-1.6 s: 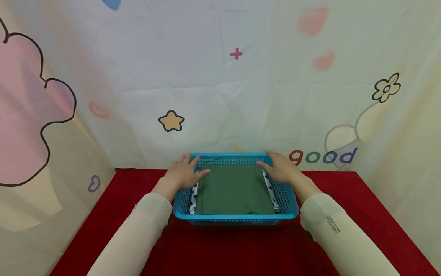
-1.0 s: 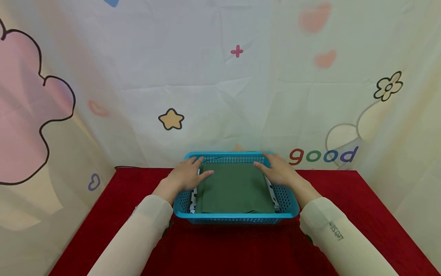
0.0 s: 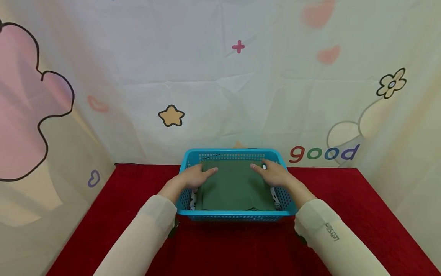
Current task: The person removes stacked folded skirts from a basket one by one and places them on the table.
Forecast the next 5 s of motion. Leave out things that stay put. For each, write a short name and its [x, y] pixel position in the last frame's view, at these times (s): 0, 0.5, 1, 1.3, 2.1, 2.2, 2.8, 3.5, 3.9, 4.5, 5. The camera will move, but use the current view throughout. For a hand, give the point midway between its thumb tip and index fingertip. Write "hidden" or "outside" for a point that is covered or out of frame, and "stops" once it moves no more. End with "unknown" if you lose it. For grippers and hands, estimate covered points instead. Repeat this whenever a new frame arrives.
folded green skirt: [233, 186] [233, 186] [233, 186] [233, 185] [231, 179] [230, 178] [223, 178] [206, 180] [195, 183] [177, 187] [162, 192]
left hand: [213, 165] [212, 171] [214, 175] [212, 173] [210, 166] [209, 166] [201, 164] [187, 166] [176, 168] [159, 172] [146, 177]
right hand: [257, 162] [258, 167] [253, 173] [256, 172] [254, 164] [253, 163] [247, 161] [234, 163] [225, 165] [211, 169] [197, 173]

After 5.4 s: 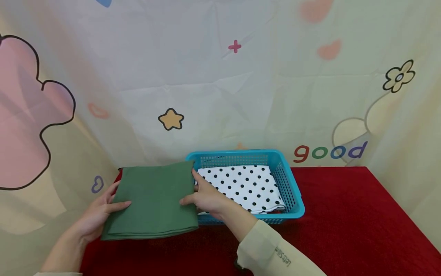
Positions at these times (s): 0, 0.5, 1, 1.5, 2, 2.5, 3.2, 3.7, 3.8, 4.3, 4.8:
folded green skirt: [154, 200] [145, 202] [137, 201] [131, 202] [132, 203] [139, 204] [140, 207] stops
left hand: [138, 185] [132, 187] [127, 185] [126, 185] [124, 185] [129, 186] [125, 192] [123, 192] [123, 191] [131, 185] [146, 179]
right hand: [190, 180] [181, 184] [170, 184] [160, 190] [154, 199] [161, 203] [164, 204] [162, 204] [161, 203] [148, 197] [148, 185]

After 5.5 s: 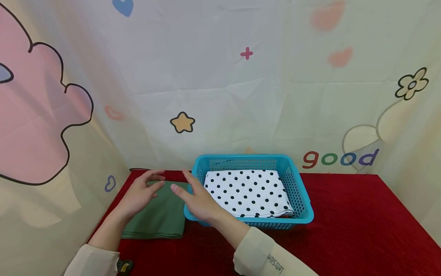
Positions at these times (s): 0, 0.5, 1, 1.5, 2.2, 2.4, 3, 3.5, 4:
left hand: [171, 173] [185, 172] [197, 172] [207, 170] [215, 174] [216, 175] [219, 179] [219, 177] [226, 179]
right hand: [183, 173] [199, 169] [215, 168] [235, 167] [261, 167] [268, 169] [268, 179] [269, 183] [267, 183]

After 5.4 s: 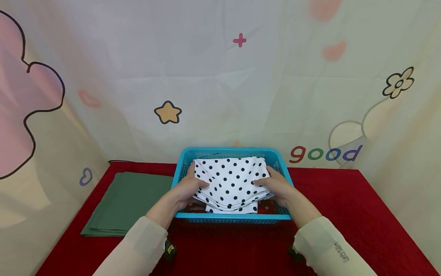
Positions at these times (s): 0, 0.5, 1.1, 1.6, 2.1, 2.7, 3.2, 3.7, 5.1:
folded white skirt with black polka dots: [232, 184] [232, 180] [234, 177] [234, 178] [234, 178] [234, 183] [234, 190] [234, 197] [236, 210]
left hand: [204, 171] [202, 166] [207, 165] [205, 165] [203, 166] [200, 169] [198, 173] [196, 170] [195, 177]
right hand: [255, 171] [259, 165] [265, 163] [265, 162] [267, 162] [269, 166] [271, 170] [272, 174] [275, 178]

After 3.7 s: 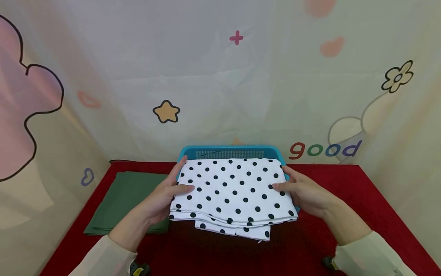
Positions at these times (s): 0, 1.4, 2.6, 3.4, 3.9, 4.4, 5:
folded white skirt with black polka dots: [233, 195] [235, 208] [237, 242] [237, 252] [235, 255] stops
left hand: [195, 169] [194, 176] [196, 210] [198, 229] stops
right hand: [271, 171] [274, 175] [275, 209] [274, 225] [271, 230] [269, 234] [269, 238]

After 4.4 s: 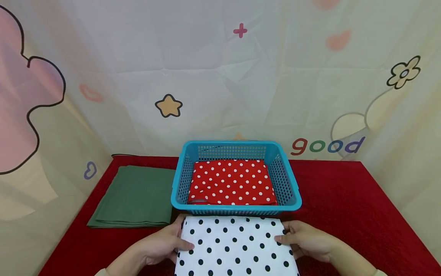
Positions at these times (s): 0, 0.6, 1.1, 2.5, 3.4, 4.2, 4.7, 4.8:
left hand: [200, 223] [199, 224] [194, 222] [182, 191] [197, 163] [207, 162] [212, 165] [212, 166]
right hand: [270, 230] [270, 233] [276, 232] [289, 205] [276, 165] [265, 163] stops

